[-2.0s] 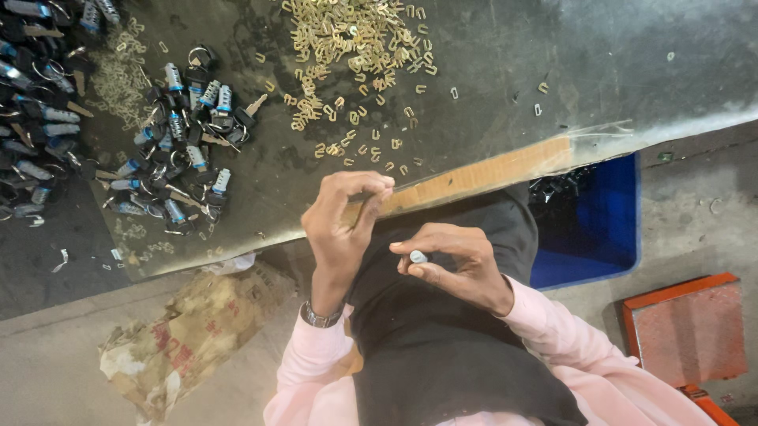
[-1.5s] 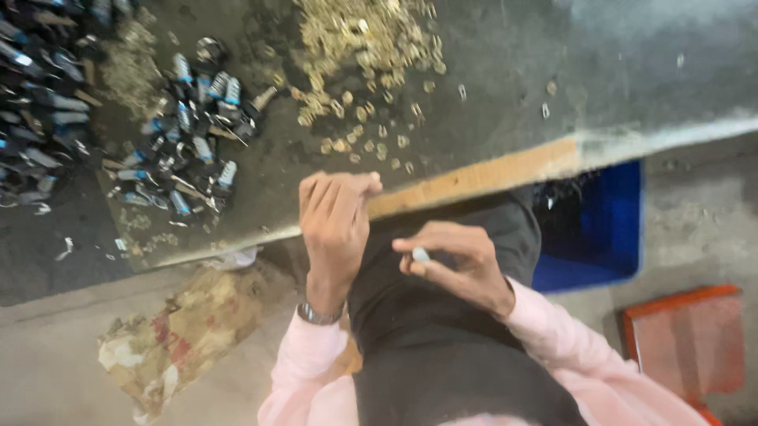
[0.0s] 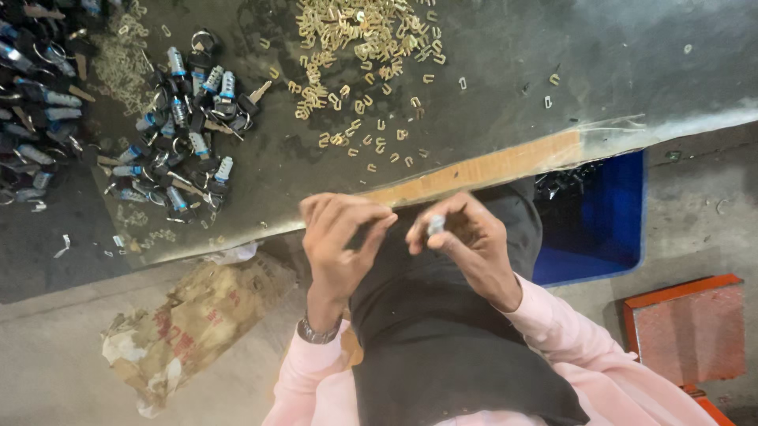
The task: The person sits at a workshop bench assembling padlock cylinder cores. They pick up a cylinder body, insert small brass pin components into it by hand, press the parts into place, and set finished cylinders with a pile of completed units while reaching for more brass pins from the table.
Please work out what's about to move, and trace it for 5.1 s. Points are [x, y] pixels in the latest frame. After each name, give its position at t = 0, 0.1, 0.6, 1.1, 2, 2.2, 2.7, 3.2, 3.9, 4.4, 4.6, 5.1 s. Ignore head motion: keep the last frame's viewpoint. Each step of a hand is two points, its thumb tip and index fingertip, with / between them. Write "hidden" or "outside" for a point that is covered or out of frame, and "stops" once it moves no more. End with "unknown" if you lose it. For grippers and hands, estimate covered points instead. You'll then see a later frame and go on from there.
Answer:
silver and blue lock cylinder with keys: [436, 225] [438, 225] [450, 210] [440, 210] [439, 213] [447, 247] [397, 216] [384, 205] [399, 204] [406, 205] [414, 216] [432, 222]
black tubular lock housing: hidden hidden hidden hidden hidden hidden hidden hidden [626, 13] [558, 150] [511, 177] [472, 221]
small brass U-shaped clip: [393, 211] [391, 212] [419, 208] [428, 208] hidden hidden hidden hidden hidden hidden hidden hidden
left hand: [392, 217]/[384, 214] [390, 216]/[379, 210] [412, 214]/[407, 203] [424, 212]/[417, 204] [427, 218]/[419, 191] [449, 256]/[448, 233] [411, 224]/[402, 207] [400, 214]/[395, 192] [404, 217]/[406, 197] [403, 228]/[416, 220] [410, 226]/[421, 217] [423, 226]/[421, 220]
right hand: [429, 238]/[430, 223] [434, 237]/[434, 220] [465, 213]/[441, 210] [451, 222]/[448, 206] [442, 228]/[451, 218] [451, 264]/[458, 240] unknown

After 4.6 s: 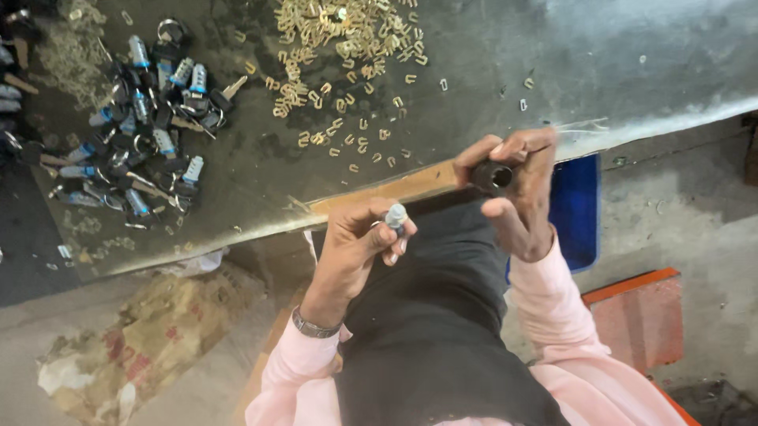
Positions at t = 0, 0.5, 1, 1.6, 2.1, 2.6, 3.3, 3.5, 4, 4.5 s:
silver and blue lock cylinder with keys: [394, 218] [413, 224] [440, 250] [546, 185] hidden hidden hidden hidden hidden hidden
silver and blue lock cylinder with keys: [198, 84] [198, 84] [198, 84] [198, 84] [223, 169] [441, 235] [447, 223] [437, 218] [450, 213] [435, 221]
black tubular lock housing: [493, 176] [452, 222] [452, 249] [564, 189] hidden hidden hidden hidden hidden hidden
small brass U-shaped clip: hidden hidden hidden hidden hidden hidden hidden [404, 231] [414, 225] [421, 219]
left hand: [392, 228]/[402, 219] [405, 228]/[403, 222] [430, 253]/[428, 257] [220, 153]/[210, 142] [247, 150]/[242, 145] [379, 215]/[354, 168] [393, 238]/[397, 218] [394, 234]/[393, 217] [404, 224]/[400, 214] [410, 227]/[407, 209]
right hand: [487, 211]/[504, 151] [468, 206]/[453, 212] [426, 219]/[436, 246] [572, 209]/[584, 182] [389, 236]/[349, 239] [431, 244]/[429, 221] [466, 205]/[445, 206] [448, 225]/[428, 219] [447, 229]/[438, 204] [445, 234]/[436, 213]

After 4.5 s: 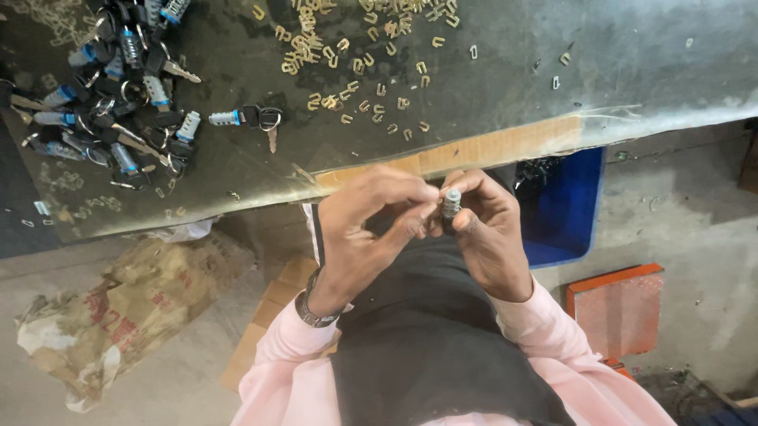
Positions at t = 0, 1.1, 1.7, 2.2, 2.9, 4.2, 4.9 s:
silver and blue lock cylinder with keys: [451, 204] [453, 198] [456, 231] [403, 218] [400, 204] [454, 200] [461, 219]
black tubular lock housing: hidden hidden hidden hidden [586, 124] [489, 196] [473, 220]
left hand: [425, 208]/[425, 188] [437, 208]/[438, 196] [457, 234]/[461, 205] [415, 223]/[414, 202] [394, 211]/[405, 211] [437, 210]/[436, 199] [449, 232]/[450, 227]
right hand: [462, 217]/[451, 195] [443, 215]/[462, 199] [457, 255]/[475, 218] unknown

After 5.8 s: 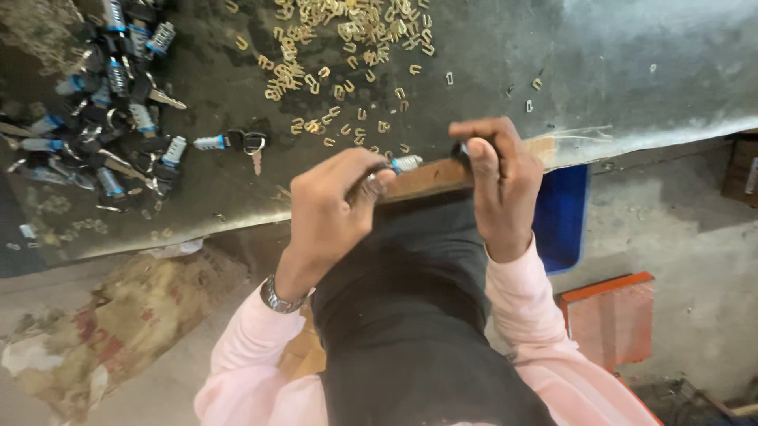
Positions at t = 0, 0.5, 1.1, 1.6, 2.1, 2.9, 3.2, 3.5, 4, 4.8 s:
silver and blue lock cylinder with keys: [399, 164] [383, 159] [355, 140] [342, 166] [360, 184] [440, 212] [439, 233] [496, 244] hidden hidden
black tubular lock housing: [465, 155] [423, 149] [425, 132] [425, 132] [425, 132] [425, 132] [425, 132] [425, 132] [425, 132] [479, 172]
black tubular lock housing: hidden hidden hidden hidden hidden [475, 214] [455, 231] [520, 243] hidden hidden
small silver metal insert: hidden [397, 153] [398, 150] [399, 147] [399, 147] [399, 147] [399, 147] [399, 147] [396, 148] [408, 202]
left hand: [391, 174]/[384, 167] [368, 160]/[378, 174] [336, 148]/[355, 166] [320, 173]/[338, 182] [345, 193]/[364, 200] [428, 219]/[423, 213] [433, 240]/[429, 237] [438, 248]/[441, 219] [403, 157]/[396, 138] [393, 204]/[395, 198]
right hand: [465, 142]/[460, 143] [396, 169]/[405, 122] [403, 165]/[398, 140] unknown

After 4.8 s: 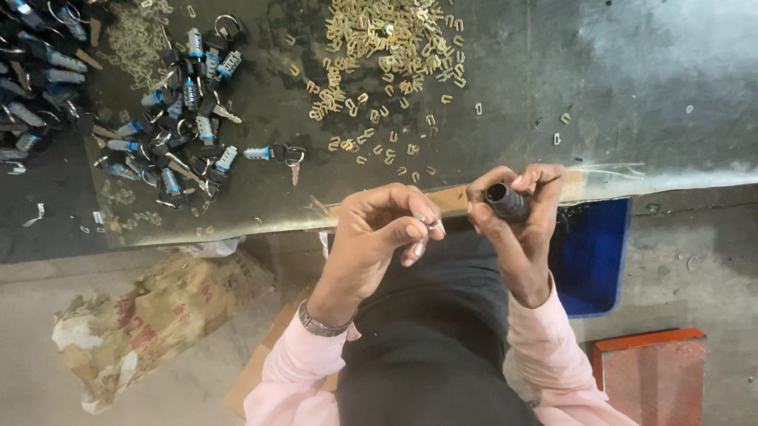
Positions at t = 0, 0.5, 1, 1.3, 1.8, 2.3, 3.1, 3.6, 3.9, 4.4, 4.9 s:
silver and blue lock cylinder with keys: [268, 153] [268, 153] [268, 153] [268, 153] [268, 153] [268, 153] [268, 153] [263, 161] [322, 211] [473, 277] [480, 253]
black tubular lock housing: [506, 201] [502, 206] [471, 220] [464, 234] [462, 217] [475, 143] stops
small silver metal insert: [434, 224] [435, 229] [435, 231] [446, 236] hidden hidden hidden hidden hidden hidden hidden
left hand: [419, 224]/[421, 219] [422, 226]/[430, 227] [433, 240]/[426, 209] [454, 243]/[453, 217] [466, 245]/[461, 191] [474, 158]/[478, 115] [262, 179]/[257, 149] [258, 179]/[251, 160] [320, 220]/[313, 208] [445, 235]/[432, 180] [413, 223]/[417, 215]
right hand: [475, 208]/[520, 187] [511, 217]/[485, 192] [459, 229]/[471, 199] [450, 237]/[466, 208] [447, 225]/[474, 195] [545, 387]/[541, 395] outside/[510, 387] outside/[469, 420] [395, 319]/[398, 276] [480, 283]/[456, 269] [465, 262]/[468, 239]

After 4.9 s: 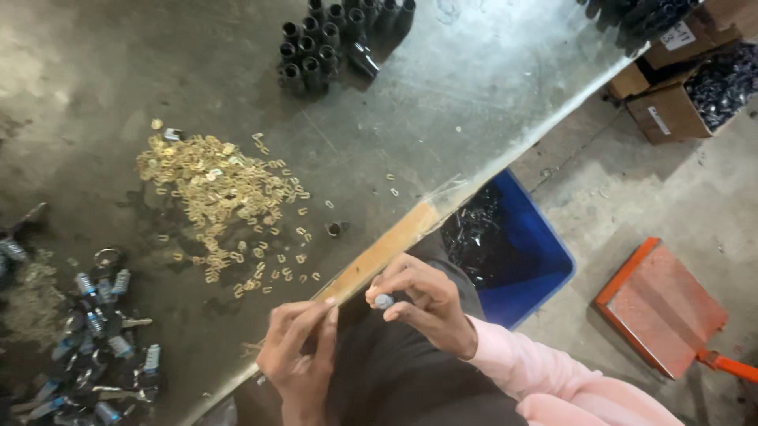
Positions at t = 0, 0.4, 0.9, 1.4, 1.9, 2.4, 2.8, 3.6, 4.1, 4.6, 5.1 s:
silver and blue lock cylinder with keys: [384, 302] [358, 291] [353, 283] [347, 291] [350, 296] [349, 298] [350, 298] [310, 327] [335, 331] [365, 328] [395, 314]
black tubular lock housing: [335, 230] [335, 230] [335, 230] [335, 230] [335, 230] [335, 230] [335, 230] [346, 233] [388, 304] [389, 319] [416, 306]
left hand: [332, 309]/[328, 302] [317, 302]/[320, 285] [305, 306]/[310, 296] [327, 313]/[328, 305] [324, 309]/[314, 303] [332, 305]/[325, 304] [337, 304]/[326, 298] [312, 334]/[327, 311] [337, 340]/[347, 332] [362, 341]/[358, 333] [392, 328]/[385, 323]
right hand: [384, 315]/[375, 295] [366, 304]/[362, 284] [359, 293]/[355, 279] [360, 301]/[355, 286] [362, 306]/[361, 290] [361, 309]/[358, 294] [363, 311]/[362, 297] [336, 247]/[338, 223] [401, 290]/[387, 289] [381, 290]/[389, 298] [398, 283]/[411, 304]

